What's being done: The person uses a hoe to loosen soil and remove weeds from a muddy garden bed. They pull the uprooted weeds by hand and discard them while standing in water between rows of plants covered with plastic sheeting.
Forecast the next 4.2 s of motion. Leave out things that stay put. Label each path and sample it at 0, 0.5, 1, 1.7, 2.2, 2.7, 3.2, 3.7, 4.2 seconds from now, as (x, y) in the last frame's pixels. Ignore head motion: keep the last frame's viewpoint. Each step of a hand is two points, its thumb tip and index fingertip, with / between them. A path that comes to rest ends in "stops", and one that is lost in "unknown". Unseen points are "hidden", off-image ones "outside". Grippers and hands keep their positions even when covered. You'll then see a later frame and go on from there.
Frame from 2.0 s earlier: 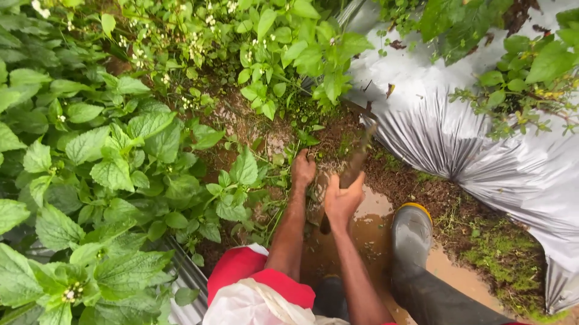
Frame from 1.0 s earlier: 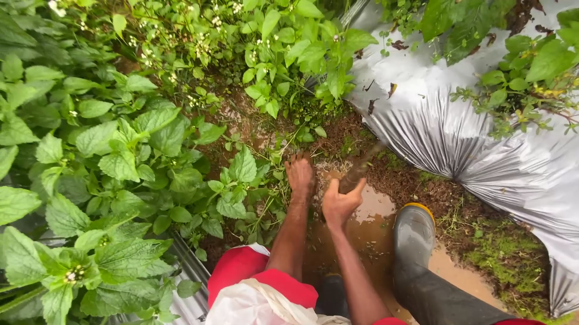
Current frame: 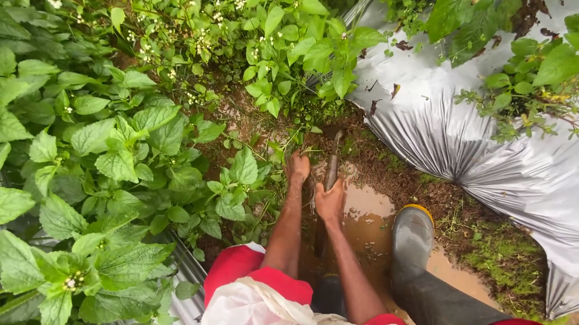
small hand hoe with wooden handle: (332, 170) (332, 166) (337, 164) (342, 164) (331, 160) (330, 174) (329, 177) (322, 182) (330, 158)
left hand: (304, 153)/(299, 152) (312, 154)/(300, 138) (312, 152)/(311, 137) (312, 156)/(312, 147) (313, 155)/(312, 148) (313, 161)/(312, 150) (313, 165)/(310, 154) (301, 169)/(295, 162) (306, 147)/(295, 128)
right hand: (321, 189)/(325, 186) (316, 179)/(322, 175) (322, 178)/(327, 174) (326, 174)/(332, 168) (319, 174)/(325, 171) (315, 189)/(321, 184) (314, 193)/(321, 192) (306, 198)/(310, 195) (316, 172)/(319, 172)

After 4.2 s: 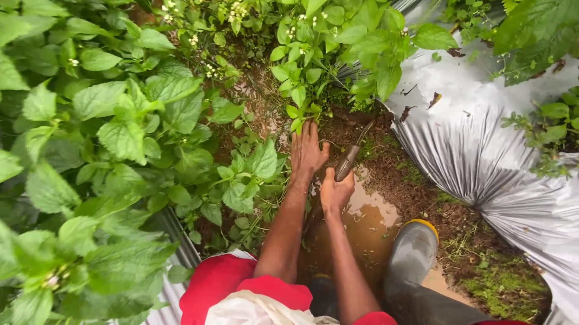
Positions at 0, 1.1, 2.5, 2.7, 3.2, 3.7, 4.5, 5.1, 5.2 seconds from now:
small hand hoe with wooden handle: (347, 162) (330, 181) (346, 186) (335, 191) (304, 205) (335, 183) (343, 185) (338, 186) (336, 189)
left hand: (324, 144)/(315, 123) (323, 150)/(317, 148) (318, 167)/(322, 153) (313, 171)/(316, 157) (314, 173)/(284, 157) (303, 173)/(288, 156) (313, 155)/(314, 151) (317, 166)/(316, 160) (316, 168)/(314, 160)
right hand: (331, 173)/(334, 174) (311, 190)/(314, 193) (323, 188)/(325, 193) (320, 196)/(317, 201) (289, 210)/(291, 214) (316, 187)/(317, 189) (328, 191)/(326, 197) (321, 193)/(321, 200) (318, 197)/(319, 204)

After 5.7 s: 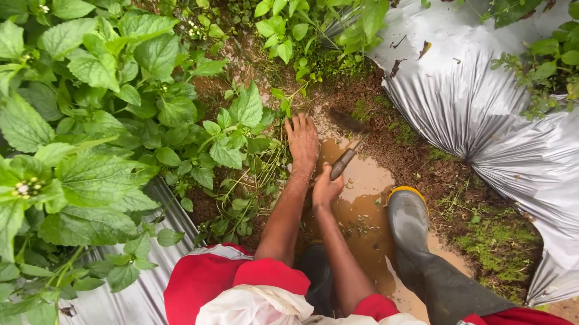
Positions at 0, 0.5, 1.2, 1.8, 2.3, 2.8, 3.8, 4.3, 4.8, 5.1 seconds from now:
small hand hoe with wooden handle: (342, 163) (351, 165) (317, 178) (332, 151) (311, 172) (318, 170) (328, 154) (326, 133) (319, 152) (307, 149)
left hand: (308, 133)/(306, 123) (329, 143)/(328, 138) (296, 142)/(295, 137) (298, 134)/(298, 125) (293, 150)/(293, 143) (296, 151)/(296, 140) (294, 156)/(302, 153) (294, 125)/(291, 109) (292, 127)/(293, 117) (280, 133)/(277, 130)
right hand: (324, 164)/(322, 171) (336, 169)/(332, 176) (295, 179)/(293, 187) (318, 160)/(316, 165) (294, 182)/(293, 193) (303, 175)/(300, 181) (318, 158)/(317, 163) (316, 141)/(315, 146) (305, 161)/(307, 167) (298, 160)/(299, 164)

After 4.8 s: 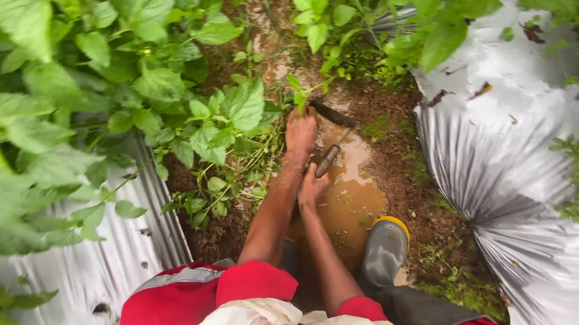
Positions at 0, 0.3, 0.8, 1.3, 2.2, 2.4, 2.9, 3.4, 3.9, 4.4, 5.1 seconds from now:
small hand hoe with wooden handle: (327, 160) (316, 152) (310, 161) (323, 160) (333, 159) (323, 199) (372, 159) (377, 160) (386, 160) stops
long-stemmed leafy weed: (434, 29) (434, 29) (434, 29) (434, 29) (434, 29) (434, 29) outside (306, 27) (301, 49) (309, 47) (314, 47)
left hand: (308, 123)/(313, 111) (293, 126)/(291, 121) (281, 157)/(252, 147) (279, 159)/(271, 157) (279, 150)/(280, 146) (375, 135)/(378, 134) (406, 98)/(413, 63) (391, 88)/(372, 75) (390, 79)/(384, 75) (401, 92)/(396, 83) (392, 96)/(386, 99)
right hand: (309, 165)/(309, 170) (302, 161)/(301, 164) (297, 167)/(298, 172) (310, 166)/(309, 172) (316, 171)/(317, 177) (337, 163)/(335, 168) (347, 159)/(348, 162) (355, 161)/(354, 167) (366, 162)/(370, 165) (367, 156)/(369, 162) (370, 156)/(370, 158)

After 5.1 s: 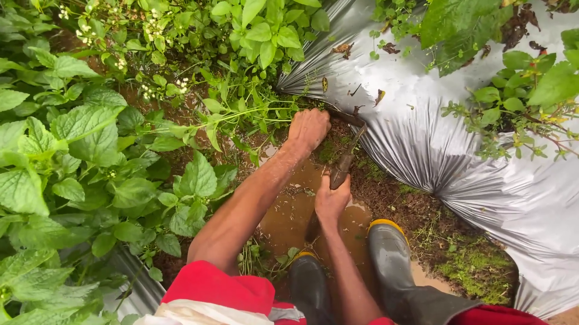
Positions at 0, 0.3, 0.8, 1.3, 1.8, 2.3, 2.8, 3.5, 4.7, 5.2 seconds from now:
small hand hoe with wooden handle: (341, 170) (340, 171) (339, 169) (339, 170) (347, 178) (340, 184) (339, 177) (339, 179) (332, 176) (333, 172)
long-stemmed leafy weed: (242, 114) (240, 116) (242, 112) (238, 111) (237, 105) (236, 104) (241, 101) (258, 87) (237, 122) (244, 132)
left hand: (323, 123)/(320, 127) (322, 128)/(320, 132) (329, 132)/(325, 139) (327, 130)/(326, 138) (325, 130)/(322, 137) (322, 125)/(321, 134) (326, 132)/(326, 141) (312, 137)/(306, 135) (303, 121)/(303, 119) (321, 122)/(314, 123)
right hand: (327, 175)/(329, 177) (327, 177)/(330, 180) (323, 179)/(327, 179) (324, 179)/(326, 178) (333, 180)/(336, 184) (321, 192)/(326, 193) (317, 186)/(322, 190) (318, 187)/(322, 191) (317, 180)/(317, 188) (318, 176)/(317, 183)

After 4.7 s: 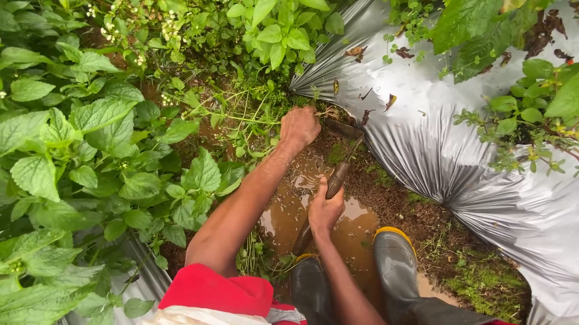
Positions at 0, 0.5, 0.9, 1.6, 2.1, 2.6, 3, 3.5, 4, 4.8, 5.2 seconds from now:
small hand hoe with wooden handle: (337, 178) (338, 174) (338, 174) (337, 173) (336, 182) (340, 176) (340, 171) (350, 166) (352, 172) (346, 176) (340, 168)
long-stemmed leafy weed: (246, 119) (252, 129) (253, 130) (257, 130) (251, 119) (268, 154) (263, 152) (260, 151) stops
left hand: (311, 121)/(313, 119) (328, 123)/(322, 124) (327, 125)/(319, 128) (324, 128)/(321, 133) (313, 120)/(310, 119) (312, 131)/(312, 135) (308, 123)/(310, 125) (305, 124)/(307, 124) stops
right hand: (321, 181)/(321, 189) (323, 177)/(321, 184) (322, 175)/(320, 180) (324, 174)/(321, 180) (320, 183)/(319, 187) (322, 181)/(324, 183) (324, 177)/(328, 177) (330, 169)/(332, 169) (331, 174)/(337, 172) (330, 178)/(332, 177) (323, 175)/(325, 173)

